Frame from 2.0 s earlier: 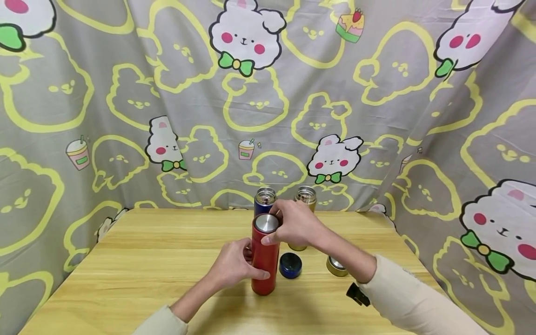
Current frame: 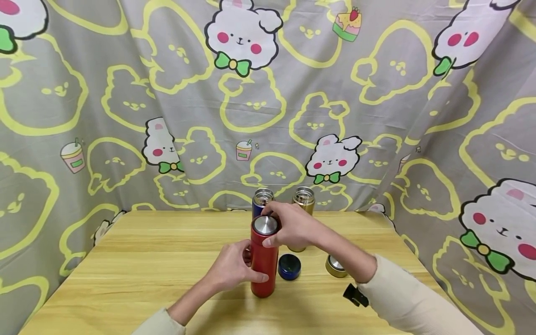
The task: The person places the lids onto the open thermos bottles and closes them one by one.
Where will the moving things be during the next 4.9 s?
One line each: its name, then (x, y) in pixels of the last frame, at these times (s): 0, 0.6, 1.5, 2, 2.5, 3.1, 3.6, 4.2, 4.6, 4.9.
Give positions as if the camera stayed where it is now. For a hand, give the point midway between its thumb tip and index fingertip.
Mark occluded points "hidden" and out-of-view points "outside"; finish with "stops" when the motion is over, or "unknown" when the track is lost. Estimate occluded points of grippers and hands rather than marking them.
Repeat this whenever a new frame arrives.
red thermos bottle: (264, 269) (258, 264) (189, 211) (161, 215) (150, 222) stops
red lid with steel top: (265, 229) (263, 225) (184, 177) (154, 182) (139, 189) stops
left hand: (265, 267) (260, 260) (187, 212) (158, 217) (147, 225) (146, 225) (140, 242) (167, 258) (194, 259) (205, 261)
right hand: (263, 232) (261, 223) (277, 233) (283, 241) (284, 245) (283, 246) (281, 258) (284, 266) (286, 270) (286, 271)

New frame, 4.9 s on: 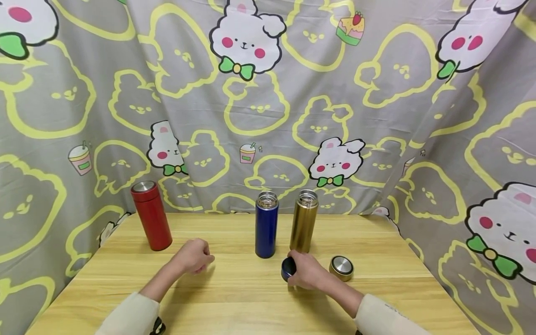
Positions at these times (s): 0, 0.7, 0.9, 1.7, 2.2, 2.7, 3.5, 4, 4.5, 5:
blue thermos bottle: (266, 227) (266, 227) (266, 227) (266, 227) (266, 226) (266, 226) (267, 246) (270, 256) stops
blue lid with black top: (289, 270) (292, 260) (294, 258) (304, 247) (306, 248) (304, 250) (303, 253) (303, 253) (302, 249) (302, 224)
left hand: (208, 263) (227, 255) (233, 247) (258, 216) (266, 220) (267, 224) (269, 246) (273, 255) stops
right hand: (290, 274) (293, 266) (294, 264) (303, 254) (305, 254) (303, 256) (302, 259) (302, 260) (299, 255) (298, 225)

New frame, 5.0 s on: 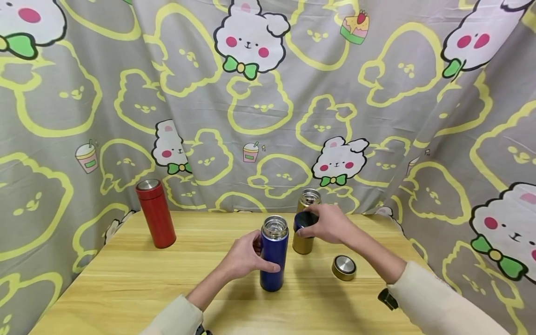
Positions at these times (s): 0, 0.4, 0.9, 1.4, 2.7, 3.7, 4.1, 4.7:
blue lid with black top: (305, 223) (300, 206) (281, 213) (274, 220) stops
right hand: (301, 224) (297, 207) (279, 214) (271, 222) (274, 220) (274, 223) (272, 212) (272, 222)

